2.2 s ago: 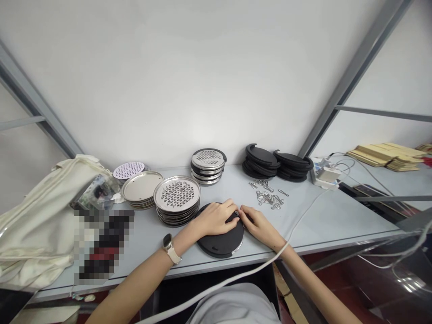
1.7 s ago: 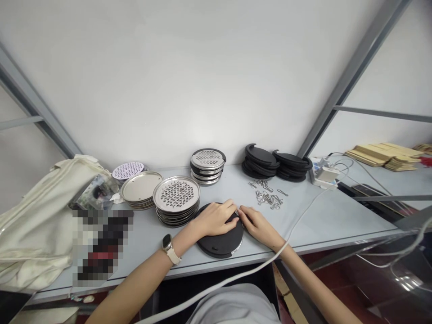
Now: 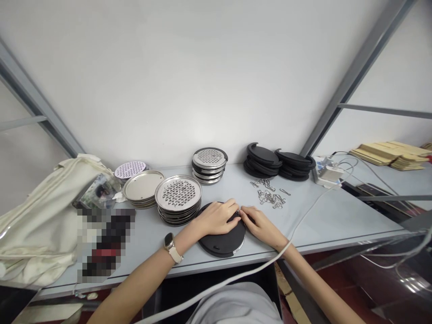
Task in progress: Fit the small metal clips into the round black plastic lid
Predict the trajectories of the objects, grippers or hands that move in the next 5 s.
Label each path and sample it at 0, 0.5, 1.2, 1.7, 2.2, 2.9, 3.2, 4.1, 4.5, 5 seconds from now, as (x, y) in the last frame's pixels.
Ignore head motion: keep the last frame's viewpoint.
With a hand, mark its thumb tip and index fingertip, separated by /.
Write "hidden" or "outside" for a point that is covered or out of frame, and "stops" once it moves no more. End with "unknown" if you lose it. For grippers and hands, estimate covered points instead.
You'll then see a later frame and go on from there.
right hand: (240, 212)/(243, 223) (240, 212)/(244, 223) (240, 212)/(244, 224) (240, 215)/(246, 225) (242, 210)/(245, 220) (240, 214)/(241, 222) (241, 214)/(236, 218) stops

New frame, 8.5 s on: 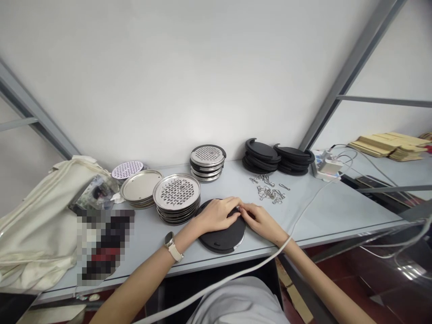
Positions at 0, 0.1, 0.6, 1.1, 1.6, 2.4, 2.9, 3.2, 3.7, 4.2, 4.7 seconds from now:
right hand: (240, 209)/(239, 218) (241, 209)/(240, 218) (241, 209)/(242, 218) (241, 209)/(243, 218) (242, 209)/(244, 219) (242, 209)/(248, 219) (241, 208)/(246, 219) (242, 207)/(249, 218) (240, 209)/(239, 216) stops

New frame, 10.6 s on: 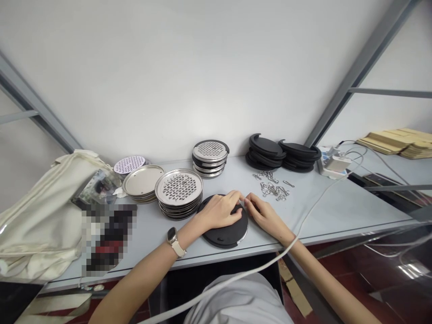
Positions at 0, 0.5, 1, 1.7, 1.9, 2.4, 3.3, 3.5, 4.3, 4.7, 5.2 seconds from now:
right hand: (247, 200)/(249, 210) (243, 203)/(237, 207) (243, 203)/(236, 207) (243, 203)/(241, 211) (243, 204)/(248, 213) (243, 203)/(246, 210) (243, 203)/(247, 210) (243, 203)/(247, 210) (244, 203)/(250, 211) stops

